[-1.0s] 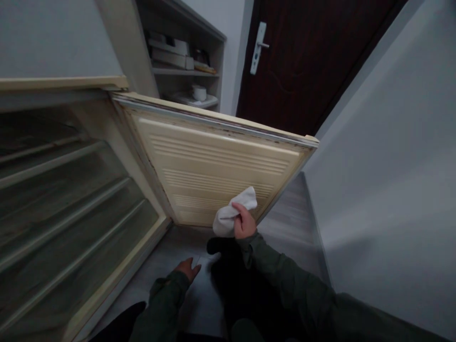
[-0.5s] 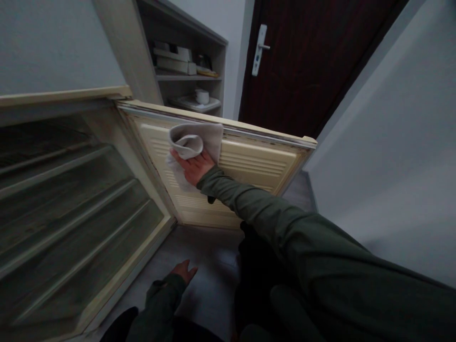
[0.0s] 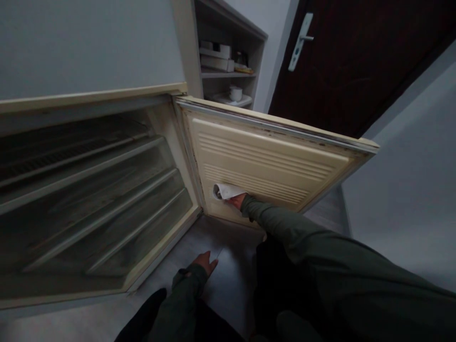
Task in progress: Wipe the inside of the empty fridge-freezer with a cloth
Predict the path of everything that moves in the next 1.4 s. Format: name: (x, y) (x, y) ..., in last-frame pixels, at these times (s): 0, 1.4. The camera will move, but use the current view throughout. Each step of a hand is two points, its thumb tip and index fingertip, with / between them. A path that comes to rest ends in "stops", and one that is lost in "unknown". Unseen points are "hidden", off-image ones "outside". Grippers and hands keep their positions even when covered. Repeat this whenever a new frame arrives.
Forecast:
left hand: (212, 260)/(207, 252) (219, 251)/(213, 244)

